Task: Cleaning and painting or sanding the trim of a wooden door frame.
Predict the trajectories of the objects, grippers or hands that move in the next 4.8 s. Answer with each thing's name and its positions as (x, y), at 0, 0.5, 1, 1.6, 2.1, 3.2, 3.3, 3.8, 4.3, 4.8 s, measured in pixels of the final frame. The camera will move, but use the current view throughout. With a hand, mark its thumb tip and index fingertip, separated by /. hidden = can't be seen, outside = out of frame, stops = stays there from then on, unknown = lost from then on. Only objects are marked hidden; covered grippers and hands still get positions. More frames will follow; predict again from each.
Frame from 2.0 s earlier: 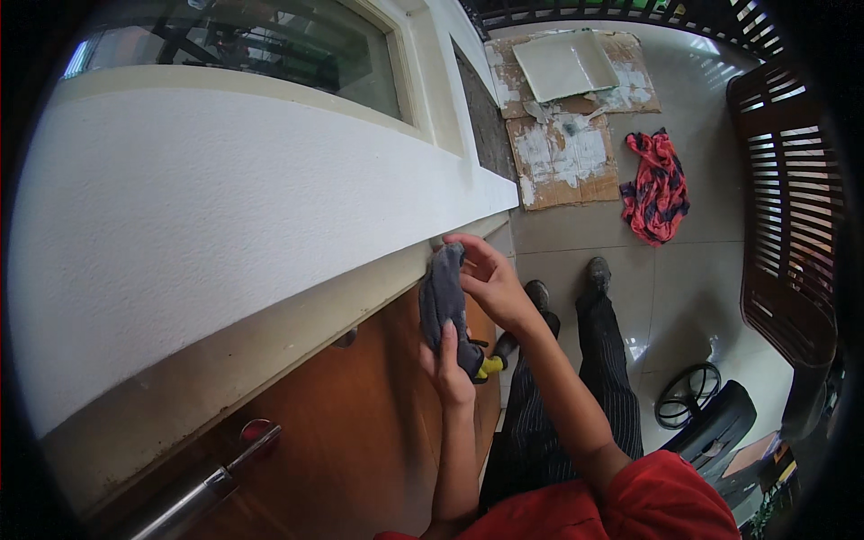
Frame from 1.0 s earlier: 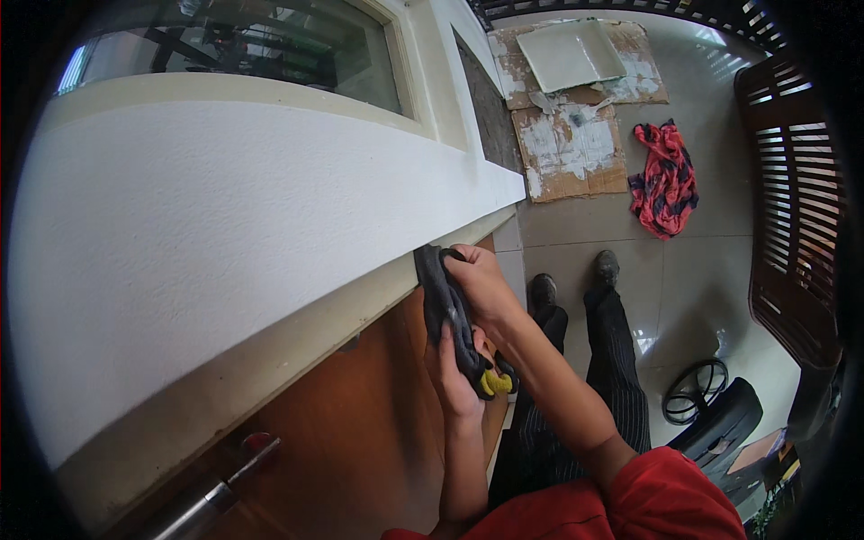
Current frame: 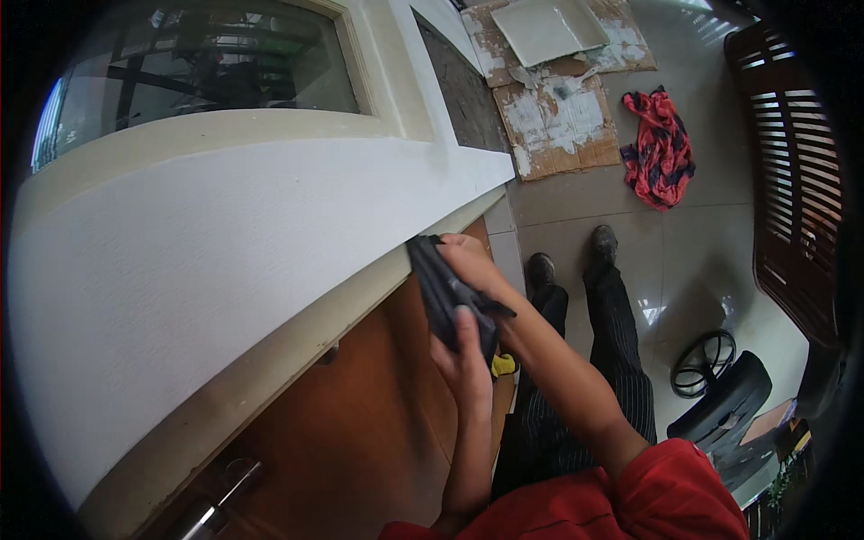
grey and yellow cloth: (448, 292) (452, 278) (442, 287) (439, 287) (440, 289) (359, 324) (381, 303) (317, 361) (314, 311) hidden
left hand: (462, 307)/(452, 295) (470, 306)/(451, 294) (457, 312)/(437, 300) (456, 320)/(434, 301) (459, 319)/(438, 298) (360, 417)/(335, 367) (372, 377)/(359, 340) (339, 461)/(301, 410) (302, 422)/(275, 362) unknown
right hand: (430, 243)/(439, 256) (442, 236)/(444, 249) (432, 242)/(434, 252) (426, 247)/(438, 256) (423, 247)/(439, 256) (366, 253)/(361, 267) (387, 236)/(378, 251) (329, 262)/(330, 269) (331, 202)/(323, 213) unknown

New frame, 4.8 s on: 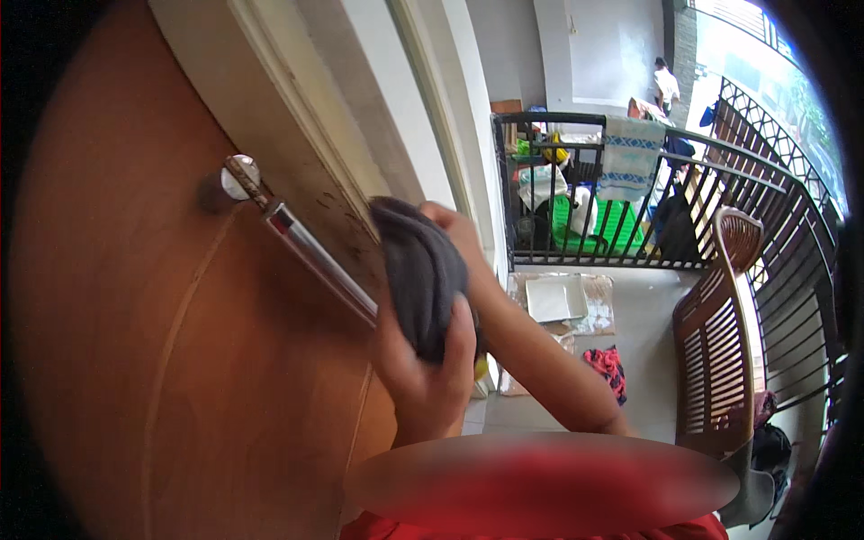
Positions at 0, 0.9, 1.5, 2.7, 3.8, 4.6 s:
grey and yellow cloth: (424, 274) (414, 242) (377, 212) (372, 261) (408, 327) (487, 343)
left hand: (450, 298)/(416, 264) (382, 180)/(376, 171) (371, 153)/(360, 146) (394, 281)/(386, 261) (381, 232)/(364, 178) (474, 399)/(472, 396)
right hand: (409, 221)/(413, 229) (459, 258)/(452, 201) (362, 211)/(373, 174) (403, 337)/(401, 320) (406, 344)/(413, 319) (489, 343)/(492, 334)

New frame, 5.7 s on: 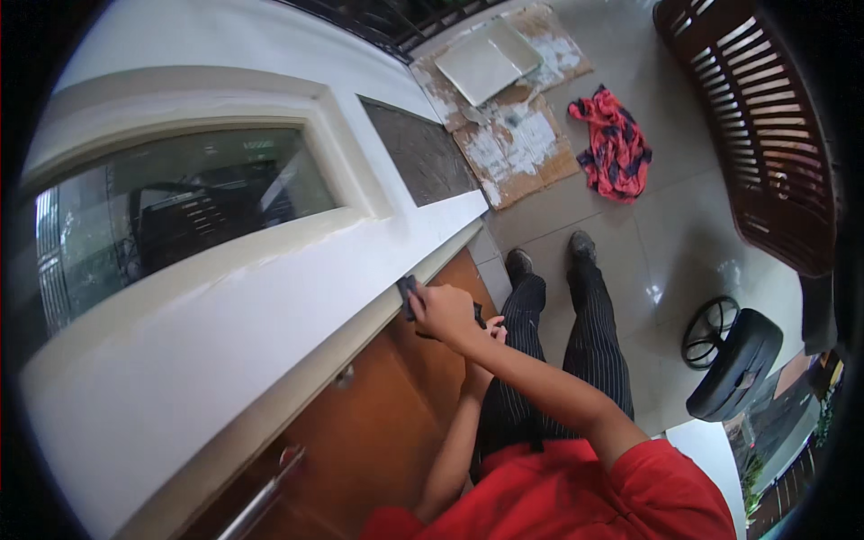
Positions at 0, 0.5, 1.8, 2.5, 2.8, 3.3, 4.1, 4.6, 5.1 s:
grey and yellow cloth: (408, 296) (429, 274) (443, 270) (444, 275) (442, 274) (448, 286) (448, 271) (427, 282) (457, 255)
left hand: (504, 331)/(500, 318) (495, 339)/(489, 330) (441, 280)/(444, 280) (445, 278)/(441, 281) (444, 279)/(440, 283) (448, 290)/(445, 292) (455, 290)/(450, 288) (458, 328)/(448, 320) (477, 323)/(468, 319)
right hand: (410, 299)/(419, 290) (434, 272)/(435, 259) (439, 268)/(450, 271) (436, 269)/(436, 280) (437, 271)/(437, 278) (440, 277)/(440, 287) (439, 261)/(442, 267) (420, 273)/(426, 279) (447, 249)/(453, 253)

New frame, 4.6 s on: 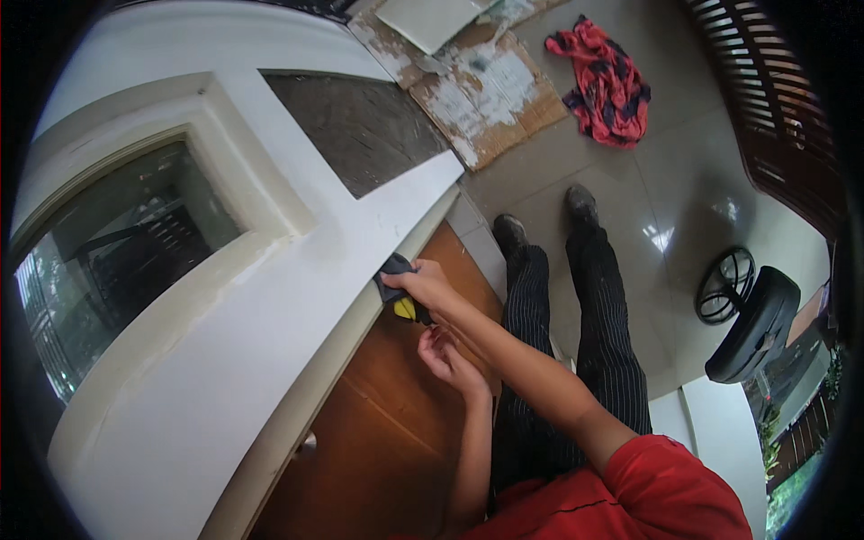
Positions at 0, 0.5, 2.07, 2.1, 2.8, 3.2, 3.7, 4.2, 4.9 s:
grey and yellow cloth: (397, 285) (433, 237) (449, 206) (439, 213) (438, 214) (439, 220) (434, 218) (448, 208) (456, 225)
left hand: (443, 337)/(431, 328) (467, 321)/(456, 317) (481, 319)/(469, 311) (478, 320)/(466, 313) (480, 304)/(470, 299) (490, 292)/(478, 287) (532, 278)/(524, 274) (558, 260)/(557, 253) (564, 259)/(552, 261)
right hand: (385, 277)/(395, 282) (420, 232)/(428, 234) (433, 220)/(430, 220) (426, 225)/(424, 225) (426, 234)/(424, 227) (434, 227)/(436, 215) (428, 224)/(433, 217) (446, 205)/(451, 203) (470, 232)/(455, 221)

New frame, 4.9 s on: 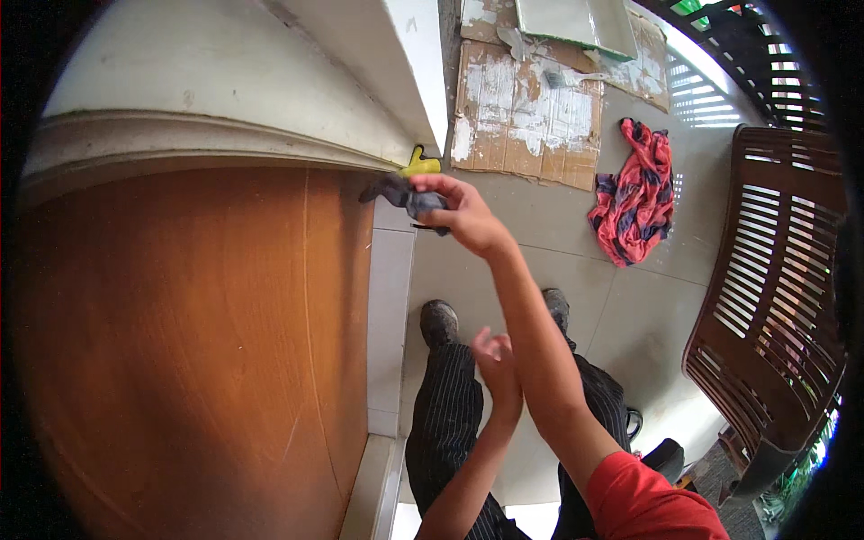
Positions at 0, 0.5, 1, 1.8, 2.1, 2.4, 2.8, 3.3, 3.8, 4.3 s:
grey and yellow cloth: (412, 193) (514, 366) (439, 276) (435, 200) (425, 203) (433, 195) (425, 187) (425, 192) (425, 191) (447, 205)
left hand: (509, 337)/(484, 328) (522, 351)/(520, 338) (458, 328)/(434, 326) (486, 225)/(481, 210) (465, 243)/(460, 233) (462, 252)/(456, 235) (471, 247)/(467, 248) (466, 257)/(462, 253) (479, 260)/(474, 255) (502, 269)/(497, 261)
right hand: (424, 216)/(414, 186) (516, 308)/(511, 286) (451, 220)/(437, 220) (448, 138)/(440, 157) (410, 153)/(411, 162) (405, 143)/(398, 147) (411, 152)/(406, 153) (408, 163)/(406, 161) (407, 168)/(408, 141) (416, 179)/(414, 149)

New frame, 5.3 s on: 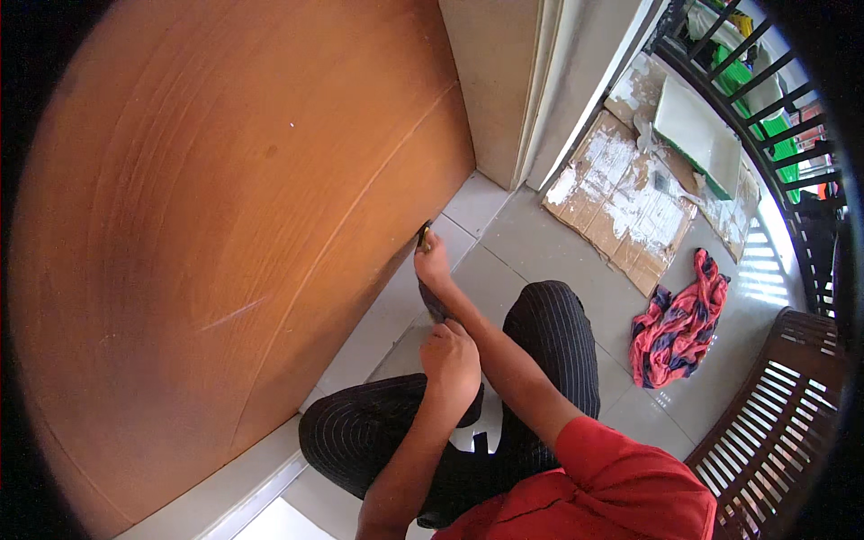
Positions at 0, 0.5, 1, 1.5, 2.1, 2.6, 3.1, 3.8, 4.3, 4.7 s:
grey and yellow cloth: (429, 290) (439, 286) (450, 282) (439, 283) (433, 284) stops
right hand: (424, 243)/(427, 230) (432, 235)/(432, 226) (430, 225)/(434, 238) (426, 222)/(419, 245) (426, 222)/(420, 236) (435, 216)/(420, 231) (425, 222)/(416, 236) (424, 225)/(418, 238) (427, 221)/(418, 233) (430, 219)/(418, 234)

